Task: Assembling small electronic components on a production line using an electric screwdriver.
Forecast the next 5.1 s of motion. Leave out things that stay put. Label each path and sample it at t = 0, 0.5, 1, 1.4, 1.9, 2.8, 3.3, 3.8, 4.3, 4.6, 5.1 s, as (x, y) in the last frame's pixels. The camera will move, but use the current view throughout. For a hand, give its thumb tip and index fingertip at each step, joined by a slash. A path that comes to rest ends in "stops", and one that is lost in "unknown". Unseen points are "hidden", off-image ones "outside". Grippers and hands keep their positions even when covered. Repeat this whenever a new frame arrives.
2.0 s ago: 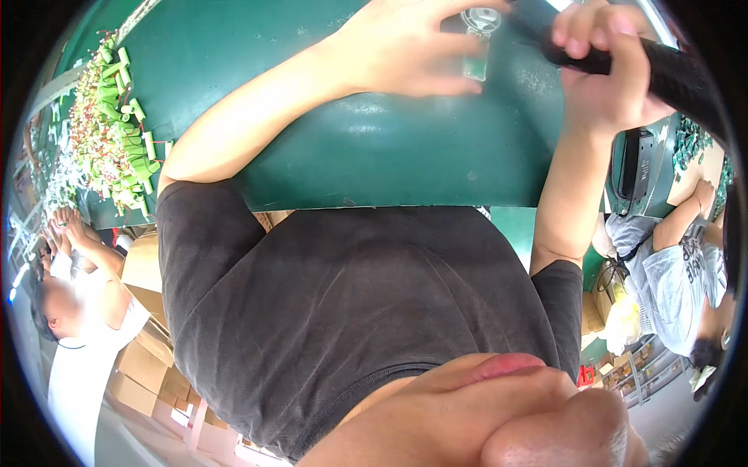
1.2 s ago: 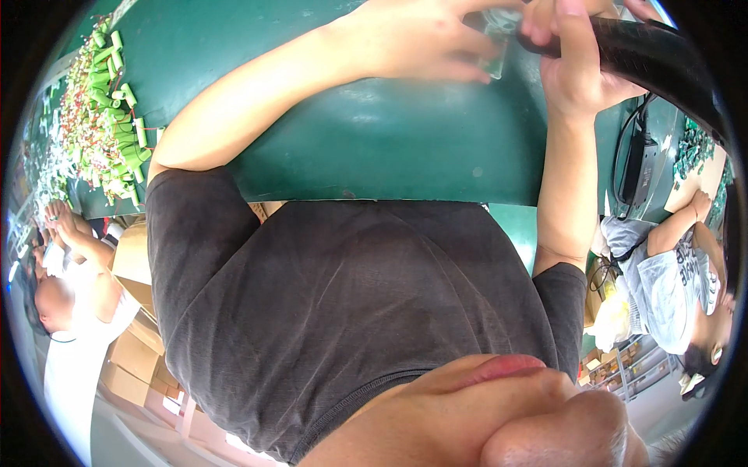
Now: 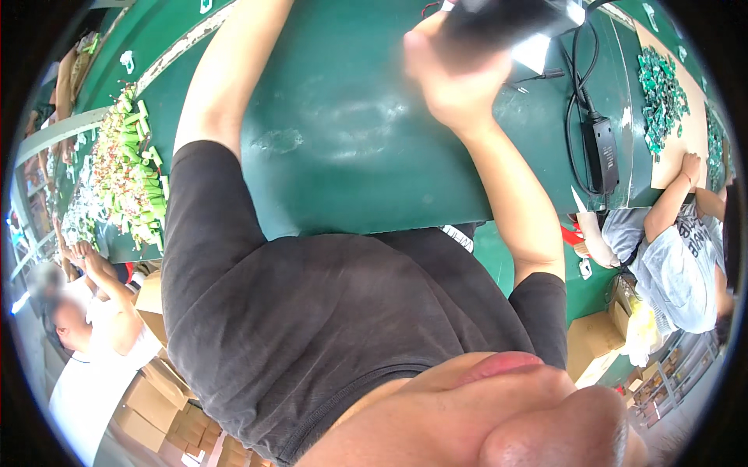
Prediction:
black electric screwdriver: (493, 23) (619, 49) (566, 41) (509, 37) (498, 37) (524, 38) (443, 17) (595, 54) (593, 38) (504, 37) (483, 37)
clear housing with green circuit board: hidden (379, 125) (361, 90) (368, 81) (368, 83) (307, 77) hidden hidden hidden hidden hidden
clear housing with green circuit board: hidden hidden hidden hidden hidden hidden hidden hidden (331, 94) (327, 93) (305, 102)
left hand: outside (396, 112)/(419, 115) (404, 114)/(403, 98) (406, 109)/(410, 93) (408, 110)/(416, 84) (402, 84)/(404, 52) outside outside (410, 114)/(411, 86) stops
right hand: (409, 39)/(437, 13) (587, 2)/(577, 11) (540, 23)/(520, 28) (463, 23)/outside (449, 22)/outside (450, 27)/outside (394, 41)/(427, 2) (515, 14)/outside (544, 6)/outside (447, 31)/outside (428, 32)/outside

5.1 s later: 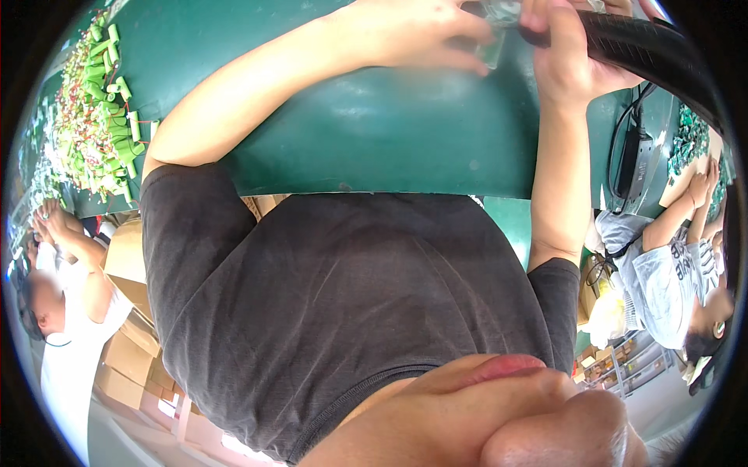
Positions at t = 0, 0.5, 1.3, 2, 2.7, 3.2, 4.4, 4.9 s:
black electric screwdriver: (619, 42) (611, 20) outside (712, 152) (656, 67) (630, 44) (624, 32) (626, 37)
clear housing with green circuit board: (494, 32) (507, 40) hidden hidden hidden hidden hidden hidden
clear housing with green circuit board: hidden hidden hidden outside (485, 26) stops

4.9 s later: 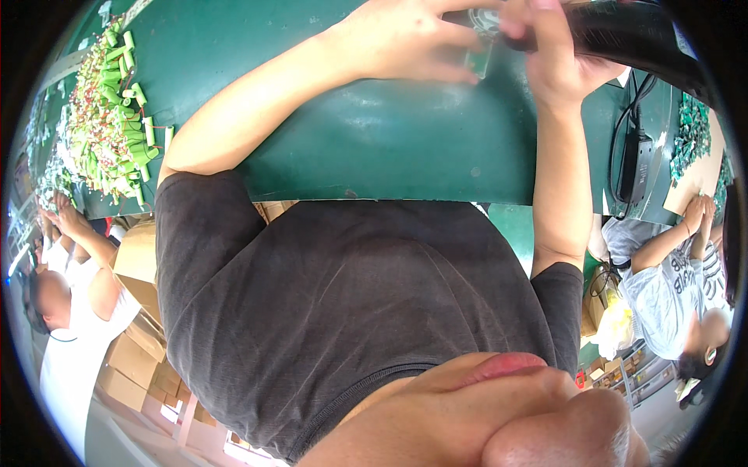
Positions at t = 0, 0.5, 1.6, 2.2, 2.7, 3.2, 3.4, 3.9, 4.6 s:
black electric screwdriver: (608, 33) (616, 43) (697, 116) (669, 78) (616, 39) (591, 32) (591, 34) (584, 28) outside
clear housing with green circuit board: hidden hidden hidden (510, 48) (497, 42) (489, 49) (492, 49) (495, 46) hidden
left hand: (465, 72)/(478, 42) (468, 70)/(479, 37) outside (466, 75)/(484, 49) (462, 74)/(480, 50) (465, 74)/(479, 59) (467, 75)/(479, 59) (459, 75)/(476, 58) unknown

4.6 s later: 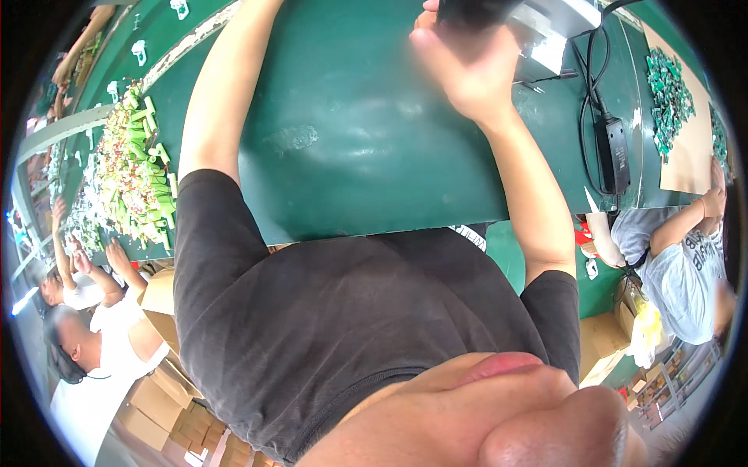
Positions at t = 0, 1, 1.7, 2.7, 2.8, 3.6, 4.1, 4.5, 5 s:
black electric screwdriver: (473, 14) (594, 50) (514, 30) (481, 8) (470, 10) (659, 81) (604, 36) (554, 40) (518, 37)
clear housing with green circuit board: hidden (406, 70) (420, 75) hidden hidden hidden hidden hidden hidden
clear housing with green circuit board: hidden hidden hidden hidden hidden outside (390, 73) (390, 85) (380, 88)
left hand: outside (422, 102)/(426, 72) (427, 108)/(430, 87) outside outside outside (423, 101)/(429, 67) (426, 117)/(434, 89) (424, 119)/(433, 91)
right hand: (418, 35)/(431, 32) (610, 19)/(593, 21) (468, 17)/outside (405, 43)/(418, 21) (400, 44)/(416, 24) (626, 36)/(640, 26) (562, 11)/outside (499, 21)/(532, 8) (453, 24)/(488, 8)

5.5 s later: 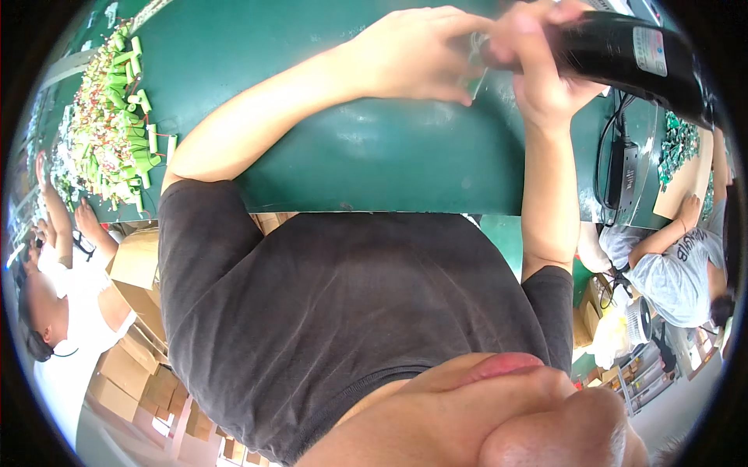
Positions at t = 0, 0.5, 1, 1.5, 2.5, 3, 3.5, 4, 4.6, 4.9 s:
black electric screwdriver: (596, 49) (570, 24) (557, 27) (693, 141) (611, 70) (593, 46) (585, 47) (596, 54) (588, 52) (582, 55)
clear housing with green circuit board: (477, 64) outside hidden hidden hidden hidden hidden hidden hidden hidden
clear housing with green circuit board: hidden hidden hidden (461, 74) (474, 62) (474, 65) (474, 69) (465, 56) stops
right hand: (517, 21)/(555, 12) (485, 14)/(502, 24) (487, 26)/(509, 18) (683, 100)/(673, 88) (571, 35)/(618, 5) (543, 16)/outside (523, 14)/outside (547, 27)/outside (533, 25)/outside (525, 20)/outside

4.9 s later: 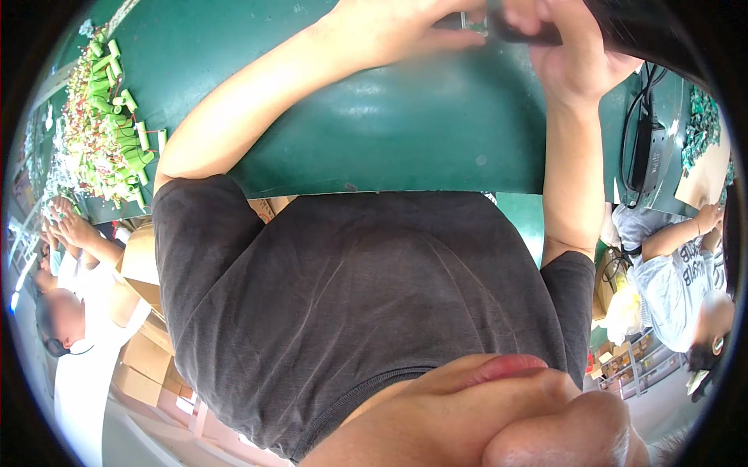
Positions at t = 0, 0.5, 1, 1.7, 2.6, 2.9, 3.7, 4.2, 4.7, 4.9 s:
black electric screwdriver: (619, 26) (655, 66) outside hidden (665, 55) (648, 35) (697, 91) (651, 65) (605, 27) (592, 20)
clear housing with green circuit board: (475, 19) outside hidden hidden hidden hidden hidden hidden hidden hidden
left hand: (473, 32)/(481, 4) outside unknown

